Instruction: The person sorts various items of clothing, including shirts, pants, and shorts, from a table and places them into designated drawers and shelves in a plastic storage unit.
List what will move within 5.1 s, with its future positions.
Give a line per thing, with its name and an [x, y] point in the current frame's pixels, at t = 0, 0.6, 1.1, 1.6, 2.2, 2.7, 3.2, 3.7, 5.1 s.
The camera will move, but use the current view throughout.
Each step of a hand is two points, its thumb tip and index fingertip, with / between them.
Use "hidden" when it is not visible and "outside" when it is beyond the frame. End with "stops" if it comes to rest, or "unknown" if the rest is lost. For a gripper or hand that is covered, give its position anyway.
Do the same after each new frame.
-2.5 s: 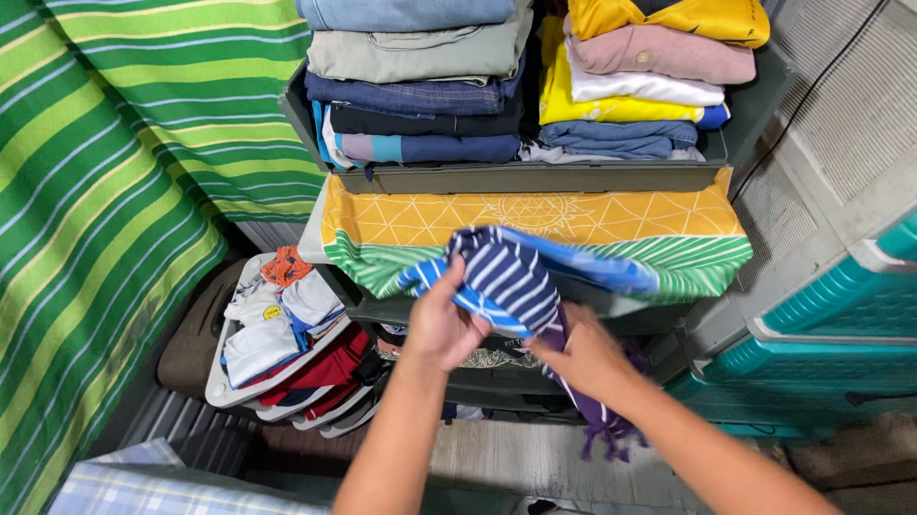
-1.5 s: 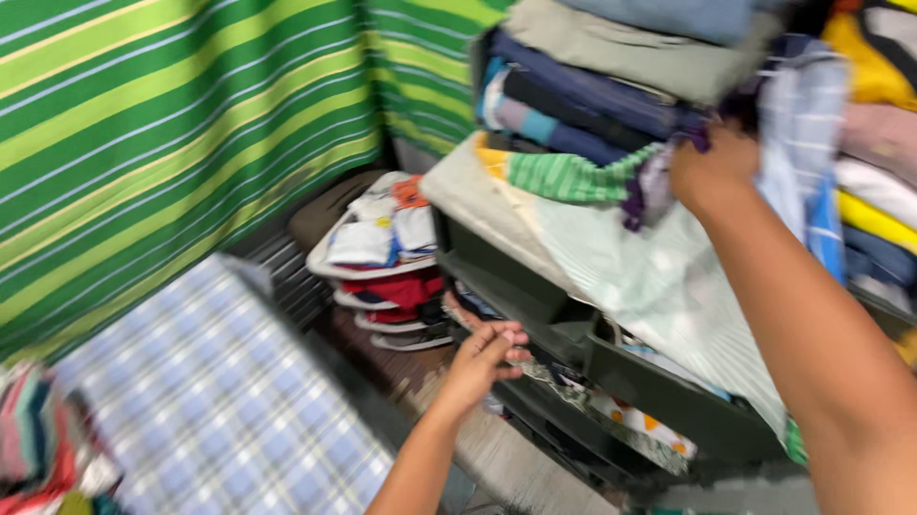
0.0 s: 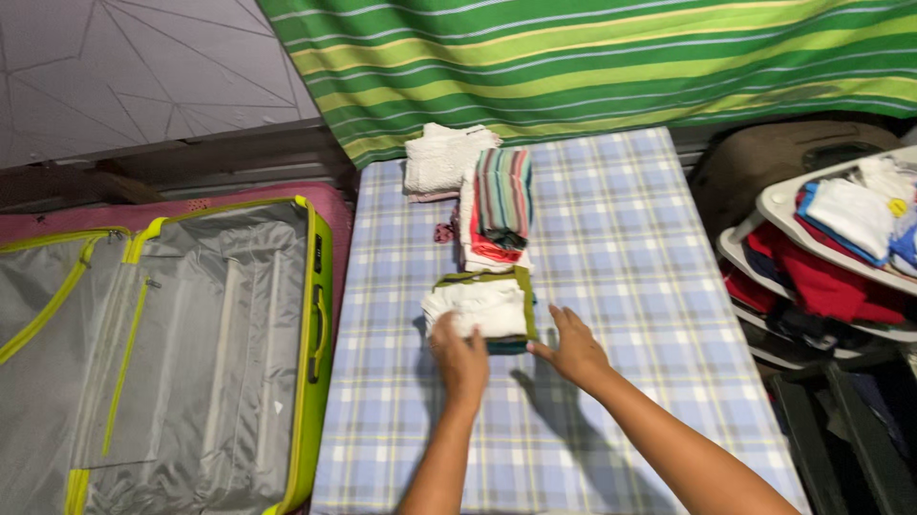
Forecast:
folded stack of white, olive and teal clothes: [481, 309] [477, 319] [475, 312] [511, 352] outside outside [874, 466] [852, 420] [849, 399]
left hand: [477, 329]/[451, 312] [440, 313]/[431, 313] [438, 303]/[451, 316] [477, 348]/[486, 343] [839, 497]/[833, 468] outside [854, 440]/[862, 436] [858, 386]/[861, 377] [845, 397]/[827, 388]
right hand: [529, 348]/[553, 302] [516, 315]/[529, 312] [502, 297]/[495, 309] [557, 350]/[540, 349] outside outside [894, 509]/[900, 483] outside [902, 429]/[909, 434]

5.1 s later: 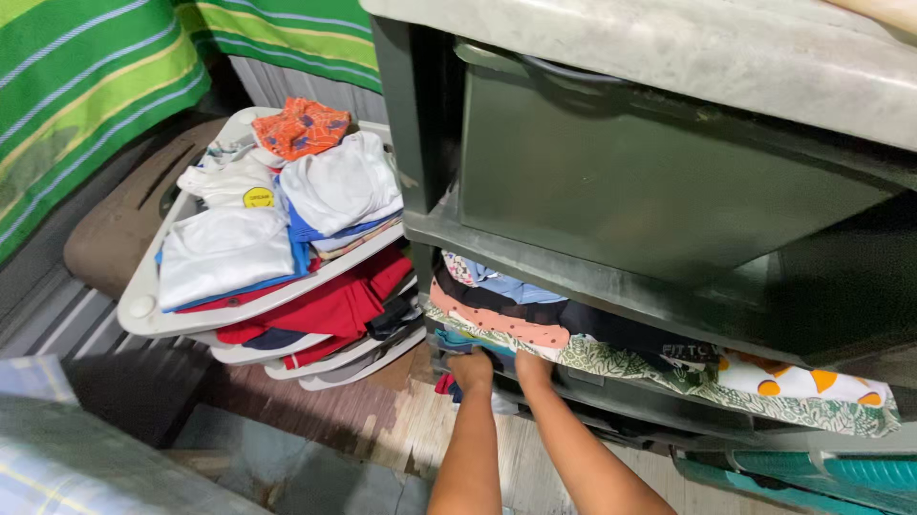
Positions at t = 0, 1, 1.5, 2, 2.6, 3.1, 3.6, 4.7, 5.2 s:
folded stack of white, olive and teal clothes: [480, 343] [497, 334] stops
left hand: [477, 343]/[464, 348] [461, 475]/[459, 466] outside outside unknown
right hand: [521, 326]/[529, 320] [499, 513]/[482, 447] outside outside outside outside outside outside outside

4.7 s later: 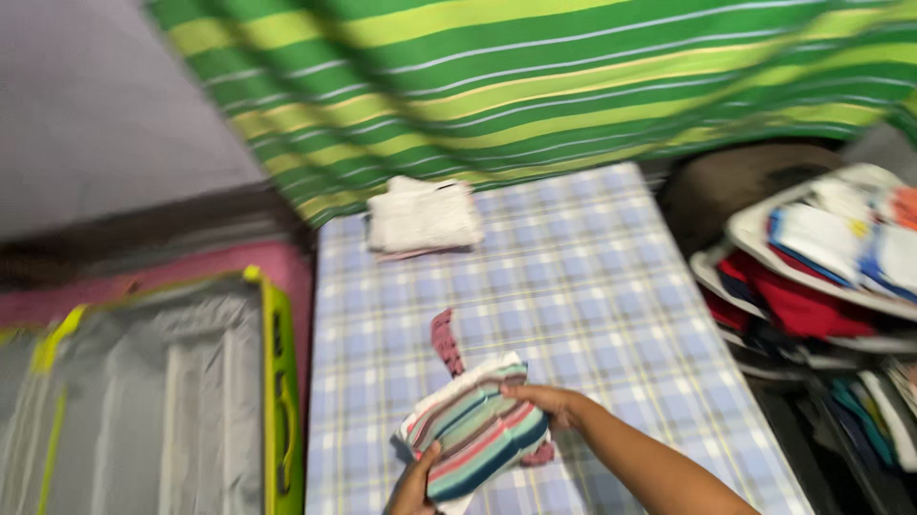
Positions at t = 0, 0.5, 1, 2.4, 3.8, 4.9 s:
folded clothes stack with striped top: [476, 432] [676, 511] outside outside outside outside
left hand: [439, 443]/[445, 428] outside/[643, 463] outside [875, 499]/[890, 489] outside [890, 452]/[905, 441]
right hand: [501, 388]/[495, 403] outside/[703, 496] outside outside outside outside

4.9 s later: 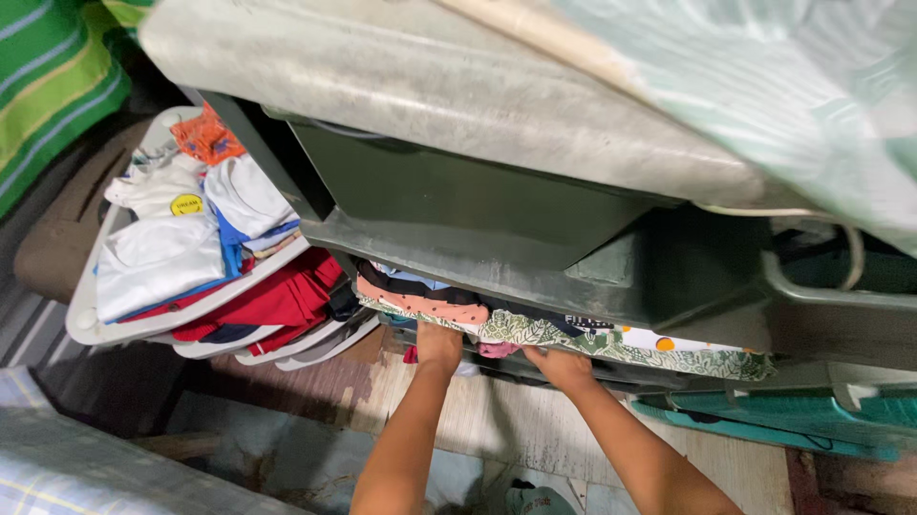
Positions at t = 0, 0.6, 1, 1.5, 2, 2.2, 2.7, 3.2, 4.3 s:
folded clothes stack with striped top: [502, 348] [501, 347] [503, 344] [500, 334] [530, 328] stops
left hand: [455, 330]/[455, 305] [455, 373]/[454, 331] [480, 438]/[467, 386] [477, 449]/[461, 406] [477, 490]/[460, 450] outside outside outside outside
right hand: [524, 344]/[536, 326] [543, 389]/[546, 345] [522, 355]/[531, 327] [518, 334]/[520, 322] [525, 412]/[504, 361] [485, 456]/[463, 400] outside outside outside

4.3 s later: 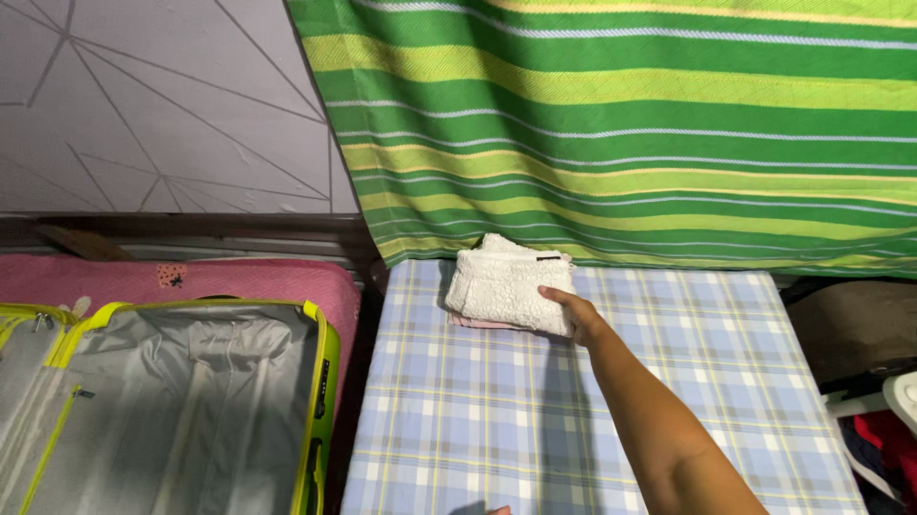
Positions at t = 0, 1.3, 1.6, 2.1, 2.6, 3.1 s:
folded white lace and pink clothes: [510, 288] outside outside outside outside outside
left hand: [523, 491]/[519, 474] outside outside outside outside outside
right hand: [541, 291]/[538, 293] outside outside outside outside outside

